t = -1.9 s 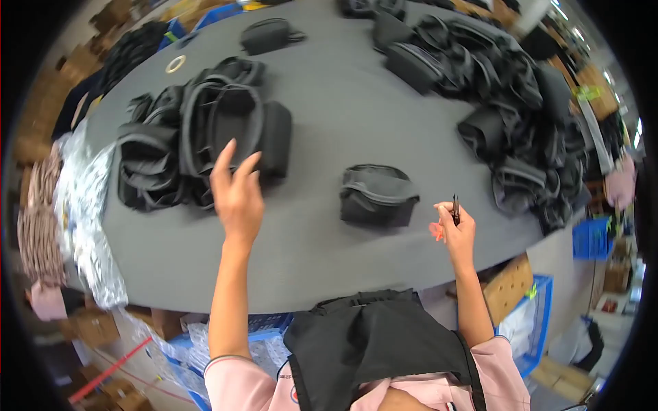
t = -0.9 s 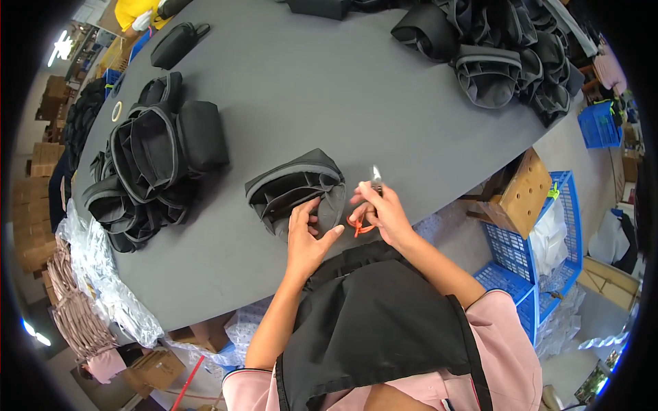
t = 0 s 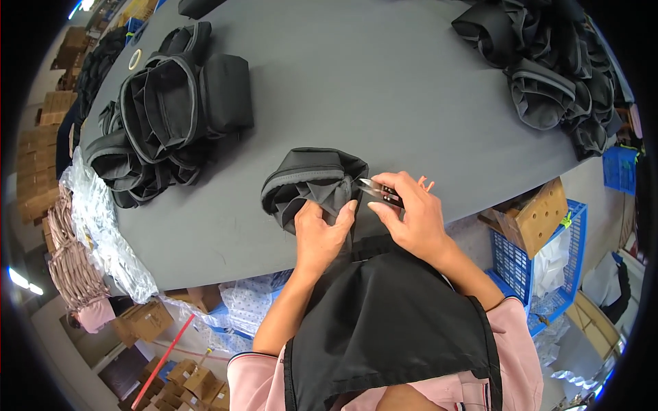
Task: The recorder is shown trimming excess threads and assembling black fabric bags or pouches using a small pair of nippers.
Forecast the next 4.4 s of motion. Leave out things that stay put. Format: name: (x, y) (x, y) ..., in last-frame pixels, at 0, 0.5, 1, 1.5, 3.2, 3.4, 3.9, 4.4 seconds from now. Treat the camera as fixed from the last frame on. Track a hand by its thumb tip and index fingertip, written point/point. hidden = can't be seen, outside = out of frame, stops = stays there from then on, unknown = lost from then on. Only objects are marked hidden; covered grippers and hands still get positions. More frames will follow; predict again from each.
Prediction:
black thread nippers with orange loop: (382, 192) (396, 198) (376, 198) (384, 192) (411, 152) (392, 184) (373, 175) (366, 188)
left hand: (353, 204)/(338, 201) (341, 201)/(321, 221) (340, 193)/(334, 213) (347, 197)/(338, 216) (345, 201)/(334, 211) (345, 199)/(333, 211) (358, 202)/(338, 193) (358, 200)/(337, 193)
right hand: (376, 200)/(381, 181) (388, 203)/(389, 189) (385, 206)/(381, 189) (391, 202)/(389, 185) (380, 168)/(382, 176) (372, 179)/(379, 192) (355, 185)/(363, 188) (350, 183)/(355, 187)

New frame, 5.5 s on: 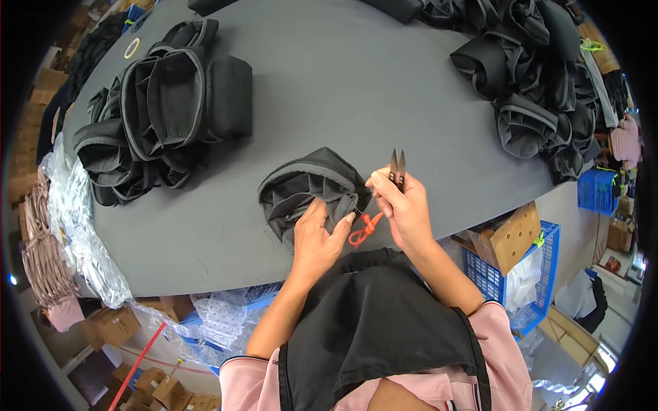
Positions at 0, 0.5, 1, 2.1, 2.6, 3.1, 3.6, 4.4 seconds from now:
black thread nippers with orange loop: (398, 174) (374, 213) (367, 212) (365, 209) (405, 223) (384, 228) (374, 205) (365, 192)
black fabric pouch with grey lining: (314, 195) (312, 195) (311, 193) (309, 199) (310, 196) (315, 206) (302, 200) (295, 199)
left hand: (351, 216)/(334, 214) (344, 215)/(331, 210) (345, 214)/(327, 217) (344, 227)/(323, 223) (341, 217)/(325, 222) (343, 204)/(328, 226) (328, 211)/(319, 230) (335, 219)/(317, 205)
right hand: (375, 181)/(373, 185) (371, 220)/(375, 203) (364, 218)/(369, 201) (355, 216)/(354, 203) (382, 243)/(393, 244) (374, 234)/(381, 218) (362, 220)/(365, 203) (353, 195)/(351, 191)

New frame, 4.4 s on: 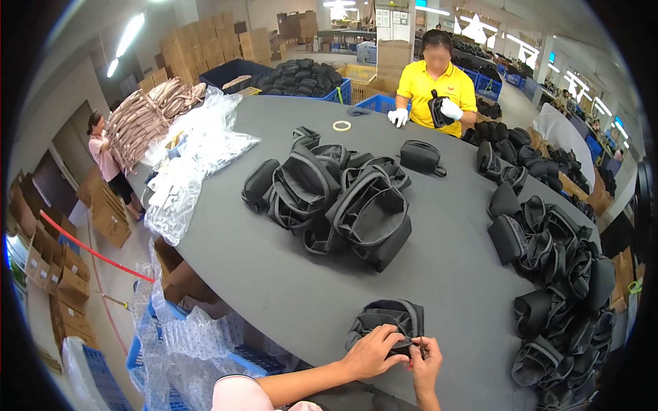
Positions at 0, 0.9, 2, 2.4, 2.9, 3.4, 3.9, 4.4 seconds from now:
black thread nippers with orange loop: (421, 349) (417, 373) (398, 378) (404, 374) (422, 364) (426, 364) (432, 365) (426, 367)
black fabric pouch with grey lining: (386, 326) (382, 355) (382, 357) (383, 355) (393, 351) (397, 349) (401, 350) (399, 342)
left hand: (401, 350)/(400, 336) (387, 374)/(393, 362) (376, 363)/(375, 370) (379, 359)/(381, 363) (392, 365)/(403, 348) (407, 366)/(409, 348) (414, 372)/(416, 355) (418, 341)/(418, 333)
right hand: (413, 347)/(414, 344) (407, 370)/(411, 364) (392, 381)/(401, 372) (399, 375)/(405, 369) (417, 364)/(420, 358) (416, 360)/(425, 357) (431, 370)/(435, 362) (414, 359)/(427, 361)

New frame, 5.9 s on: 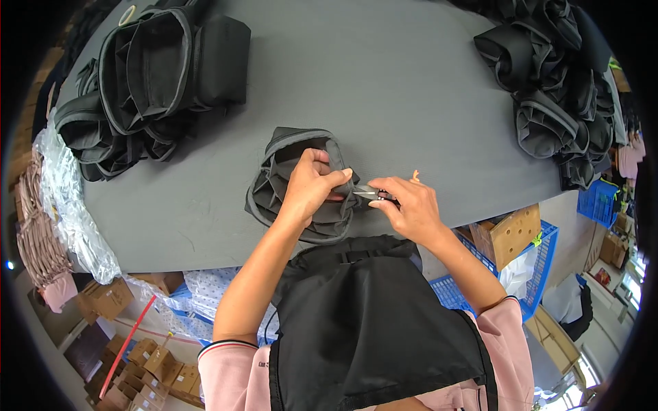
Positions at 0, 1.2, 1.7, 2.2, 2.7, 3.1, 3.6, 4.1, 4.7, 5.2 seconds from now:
black thread nippers with orange loop: (379, 195) (375, 165) (366, 173) (354, 162) (362, 155) (370, 185) (372, 177) (372, 177) (366, 158) (376, 143)
black fabric pouch with grey lining: (302, 185) (305, 176) (301, 178) (293, 176) (292, 167) (294, 173) (299, 174) (299, 175) (304, 185) (294, 199)
left hand: (349, 169)/(330, 160) (354, 197)/(324, 175) (341, 179)/(330, 172) (326, 170)/(318, 159) (329, 162)/(322, 158) (339, 163)/(326, 162) (345, 164)/(332, 164) (346, 166)/(333, 165) (352, 189)/(340, 178) (350, 203)/(325, 194)
right hand: (375, 203)/(375, 185) (358, 174)/(362, 173) (350, 181)/(359, 183) (343, 178)/(348, 176) (343, 173)/(347, 167) (372, 191)/(371, 172) (377, 185)/(373, 173) (377, 186)/(371, 175) (350, 167)/(363, 153) (366, 151)/(368, 135)

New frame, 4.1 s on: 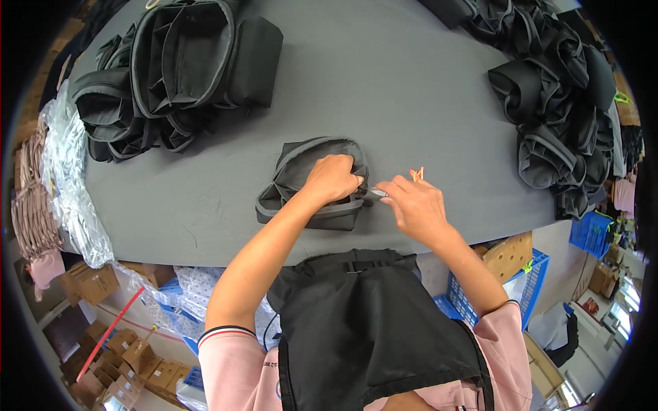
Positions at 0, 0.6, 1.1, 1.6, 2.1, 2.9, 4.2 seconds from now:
black thread nippers with orange loop: (383, 193) (379, 174) (390, 162) (355, 189) (399, 189) (397, 226) (403, 241)
black fabric pouch with grey lining: (313, 184) (319, 195) (309, 211) (309, 219) (319, 219) (354, 250) (355, 242)
left hand: (358, 180)/(345, 178) (363, 202)/(351, 191) (359, 216)/(336, 205) (351, 221)/(332, 210) (356, 213)/(343, 201) (375, 236)/(373, 219) (363, 203)/(367, 203)
right hand: (387, 201)/(384, 191) (363, 181)/(376, 170) (380, 168)/(384, 153) (339, 201)/(351, 186) (378, 194)/(386, 182) (394, 230)/(399, 219) (395, 245)/(400, 232)

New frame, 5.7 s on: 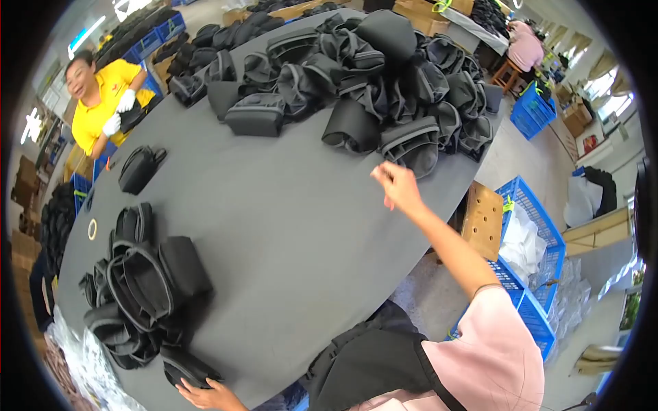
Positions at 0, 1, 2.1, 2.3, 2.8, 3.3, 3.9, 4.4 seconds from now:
black thread nippers with orange loop: (389, 175) (355, 188) (367, 223) (368, 228) (367, 233) (369, 231) (369, 232) (374, 226)
black fabric pouch with grey lining: (189, 369) (200, 361) stops
black fabric pouch with grey lining: (410, 147) (328, 252) (324, 267) stops
left hand: (206, 383)/(183, 381) (368, 251)/(352, 244) (353, 251)/(353, 269) (358, 253)/(353, 268) (353, 251)/(345, 252) (360, 252)/(351, 263) (361, 252)/(353, 265) (348, 243)/(352, 259)
right hand: (375, 177)/(378, 180) (354, 197)/(352, 193) (357, 239)/(358, 240) (359, 243)/(358, 243) (372, 238)/(366, 226) stops

